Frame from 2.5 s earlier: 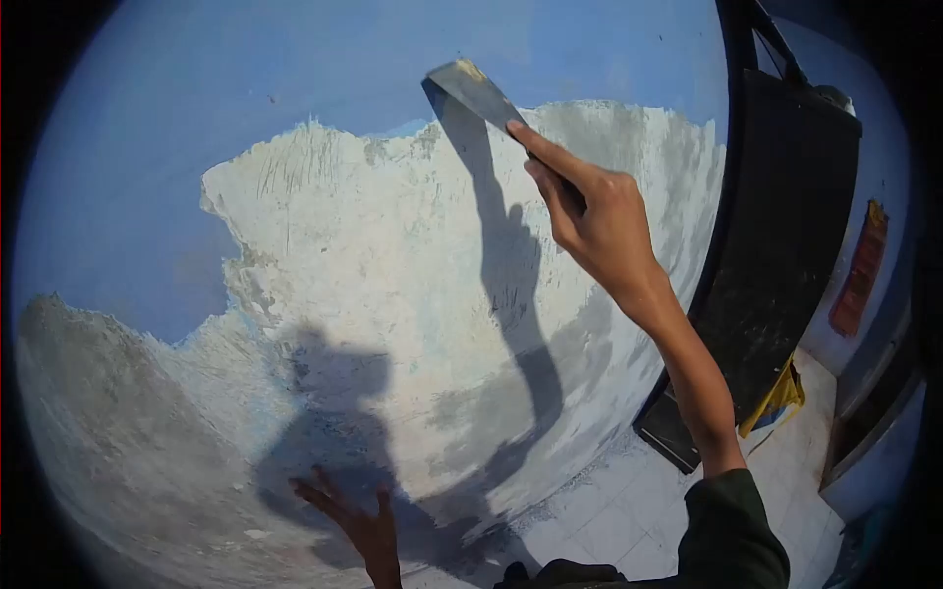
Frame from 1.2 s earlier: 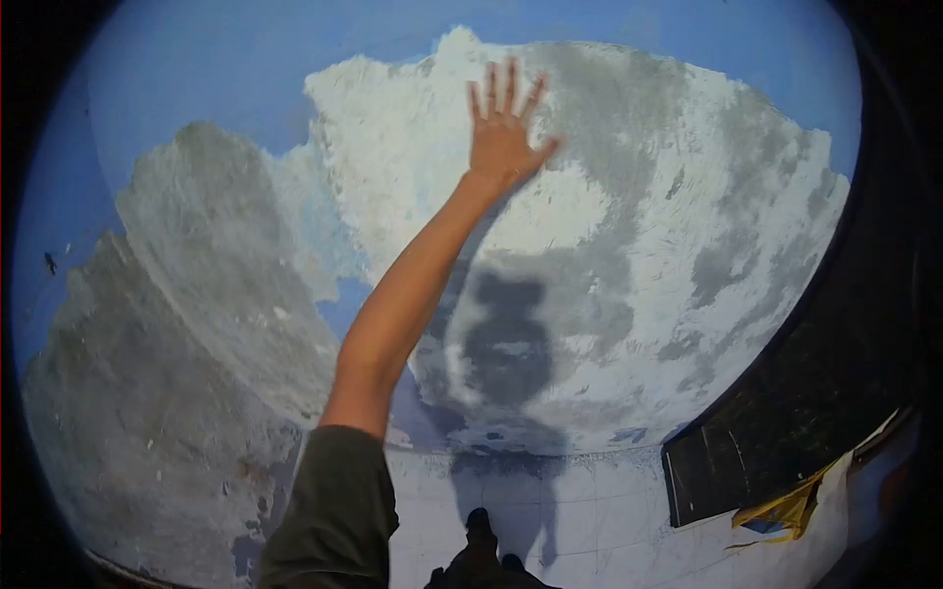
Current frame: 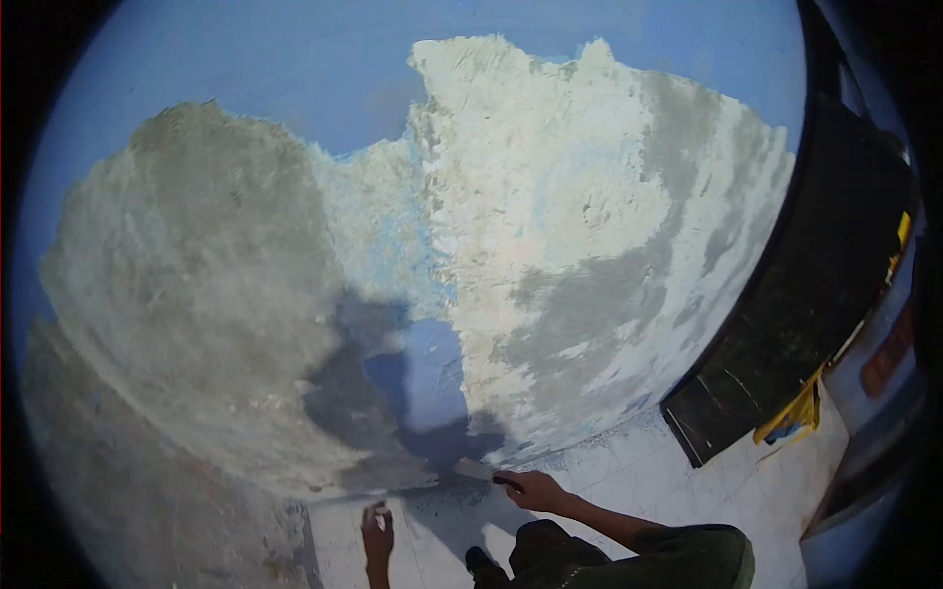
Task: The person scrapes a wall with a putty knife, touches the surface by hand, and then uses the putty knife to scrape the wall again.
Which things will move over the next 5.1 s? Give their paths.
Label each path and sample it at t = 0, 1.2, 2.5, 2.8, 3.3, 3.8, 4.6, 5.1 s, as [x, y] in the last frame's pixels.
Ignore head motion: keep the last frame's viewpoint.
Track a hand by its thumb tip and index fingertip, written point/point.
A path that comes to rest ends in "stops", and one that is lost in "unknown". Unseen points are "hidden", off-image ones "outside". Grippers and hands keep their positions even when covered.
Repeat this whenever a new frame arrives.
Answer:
metal putty knife with black handle: [489, 476] [620, 115] [608, 104] [626, 115] hidden hidden [609, 121] [613, 118]
left hand: [388, 516]/[384, 510] [375, 341]/[299, 312] [376, 346]/[296, 315] [378, 348]/[297, 314] [378, 348]/[300, 312] [379, 346]/[302, 311] [371, 343]/[330, 322] [371, 331]/[346, 319]
right hand: [508, 490]/[499, 476] [628, 154]/[629, 123] [615, 137]/[615, 114] [631, 154]/[634, 131] [604, 125]/[608, 113] [603, 120]/[613, 112] [617, 154]/[615, 123] [618, 146]/[621, 119]

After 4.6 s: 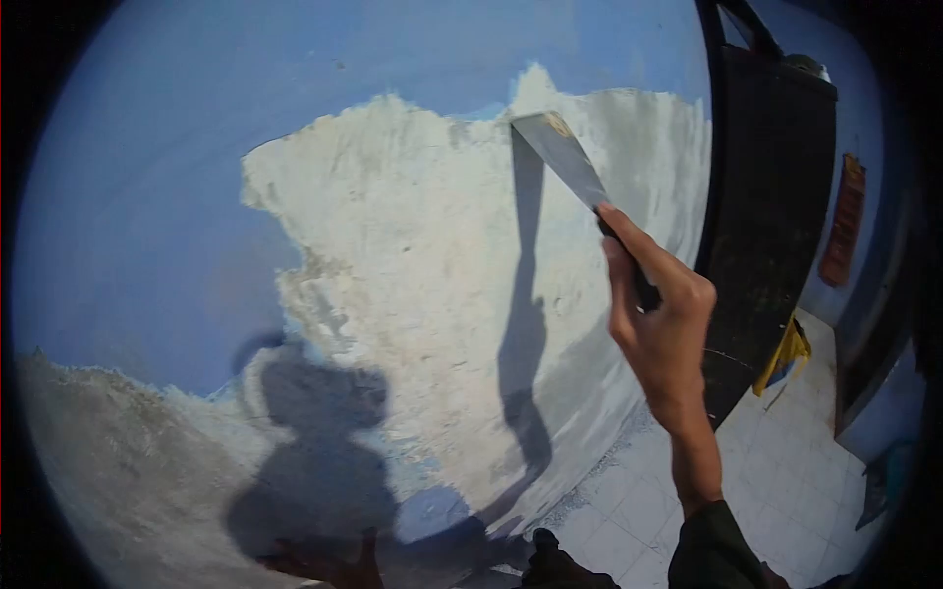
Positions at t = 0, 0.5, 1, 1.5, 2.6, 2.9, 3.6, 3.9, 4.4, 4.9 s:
metal putty knife with black handle: [592, 197] [596, 189] [595, 150] [597, 180] [590, 137] [596, 165] [594, 165] [594, 136] [602, 167] [602, 137]
left hand: [360, 528]/[305, 528] [353, 518]/[320, 518] [447, 494]/[434, 488] [580, 143]/[592, 158] [551, 95]/[558, 107] [553, 121]/[570, 124] [556, 122]/[570, 126] [555, 101]/[575, 110] [563, 104]/[571, 111] [558, 97]/[577, 103]
right hand: [614, 247]/[607, 201] [610, 232]/[609, 189] [613, 219]/[611, 179] [613, 245]/[612, 186] [611, 215]/[610, 152] [617, 236]/[617, 174] [621, 241]/[614, 186] [624, 211]/[615, 162] [629, 215]/[621, 165] [637, 201]/[624, 154]

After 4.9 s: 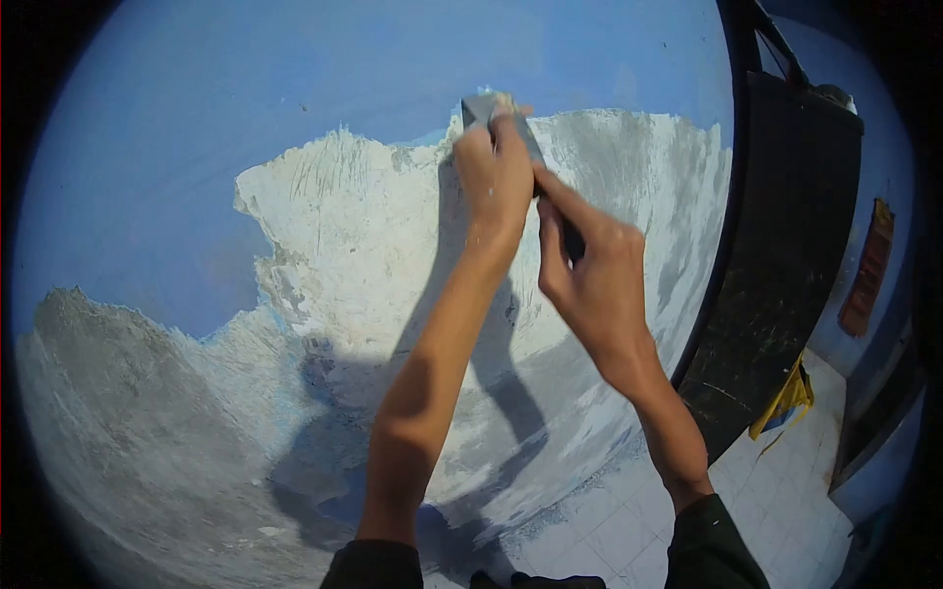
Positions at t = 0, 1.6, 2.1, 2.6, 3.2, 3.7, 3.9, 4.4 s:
metal putty knife with black handle: [535, 162] [626, 481] [615, 489] [607, 495] [593, 460] [559, 455] [549, 321] [540, 172]
left hand: [501, 123]/[531, 127] [535, 147]/[501, 98] unknown
right hand: [553, 224]/[541, 178] [622, 494]/[631, 485] unknown

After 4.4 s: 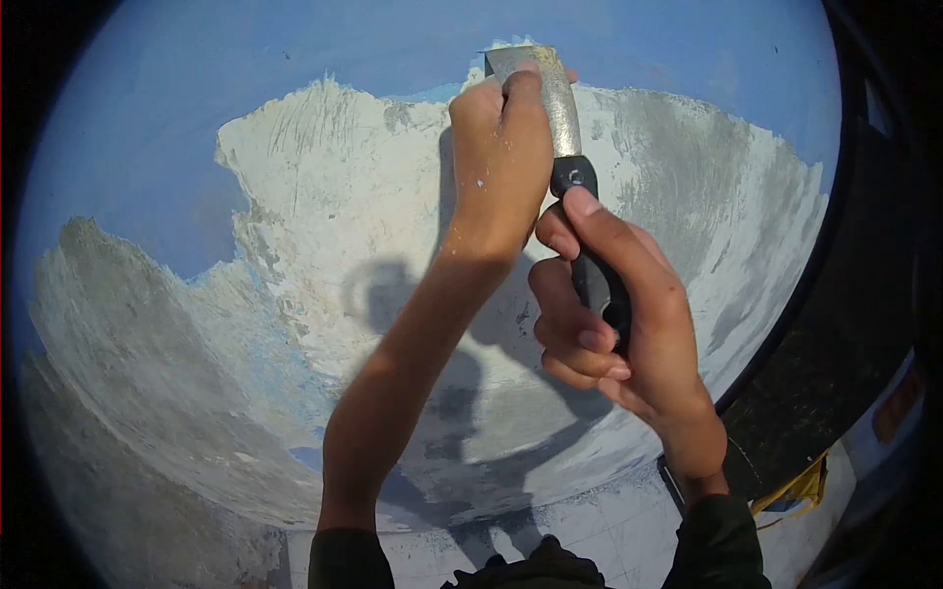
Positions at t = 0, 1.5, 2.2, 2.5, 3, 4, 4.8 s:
metal putty knife with black handle: [569, 156] [565, 185] [566, 194] [566, 212] [559, 144] [559, 137] [546, 199]
left hand: [521, 74]/[563, 97] [524, 83]/[561, 93] [519, 95]/[557, 104] [515, 90]/[550, 104] [510, 62]/[556, 83] [509, 54]/[553, 74] [510, 77]/[557, 89]
right hand: [581, 193]/[559, 266] [581, 208]/[566, 268] [590, 223]/[580, 287] [589, 232]/[579, 297] [583, 178]/[571, 252] [576, 176]/[559, 244] [557, 223]/[544, 285]

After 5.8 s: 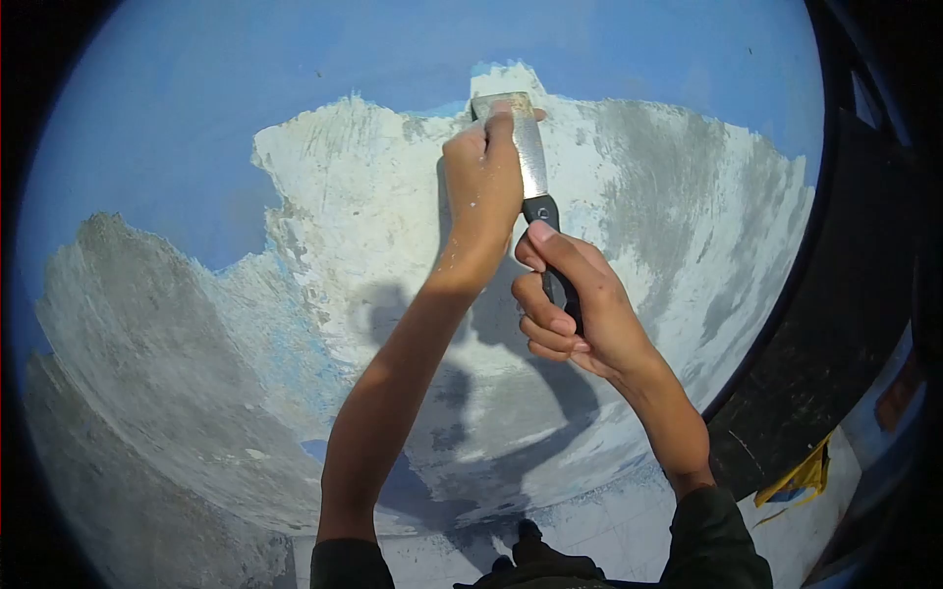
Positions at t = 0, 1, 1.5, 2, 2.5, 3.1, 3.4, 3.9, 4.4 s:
metal putty knife with black handle: [536, 196] [542, 158] [541, 179] [546, 147] [556, 141] [571, 160] [565, 161] [550, 130] [558, 153]
left hand: [500, 92]/[532, 103] [501, 70]/[533, 80] [501, 80]/[534, 88] [508, 66]/[546, 79] [518, 65]/[551, 77] [530, 79]/[559, 86] [523, 76]/[554, 85] [506, 54]/[544, 66] [519, 78]/[554, 91]
right hand: [542, 210]/[537, 258] [551, 168]/[543, 222] [546, 187]/[542, 236] [560, 167]/[552, 213] [571, 161]/[564, 212] [589, 181]/[589, 227] [583, 175]/[580, 225] [566, 145]/[560, 197] [571, 175]/[565, 228]

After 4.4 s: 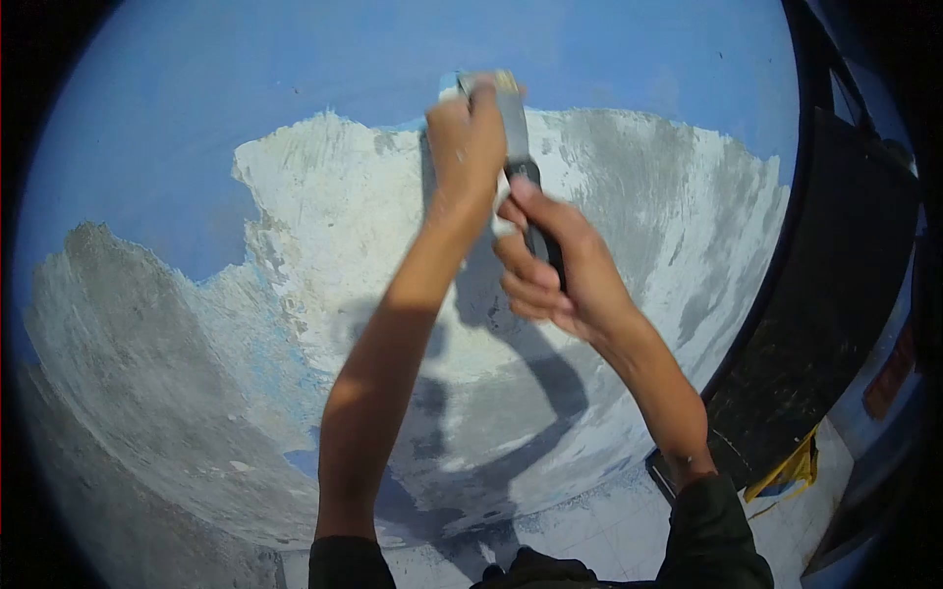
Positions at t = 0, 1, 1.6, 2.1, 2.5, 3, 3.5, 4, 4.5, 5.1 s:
metal putty knife with black handle: [520, 162] hidden hidden hidden [652, 537] [639, 464] [578, 218] [578, 203] [557, 171] [561, 167]
left hand: [485, 91]/[520, 103] [654, 412]/[663, 392] [540, 578]/[523, 579] unknown
right hand: [530, 183]/[525, 234] [670, 560]/[676, 569] [671, 562]/[673, 574] unknown

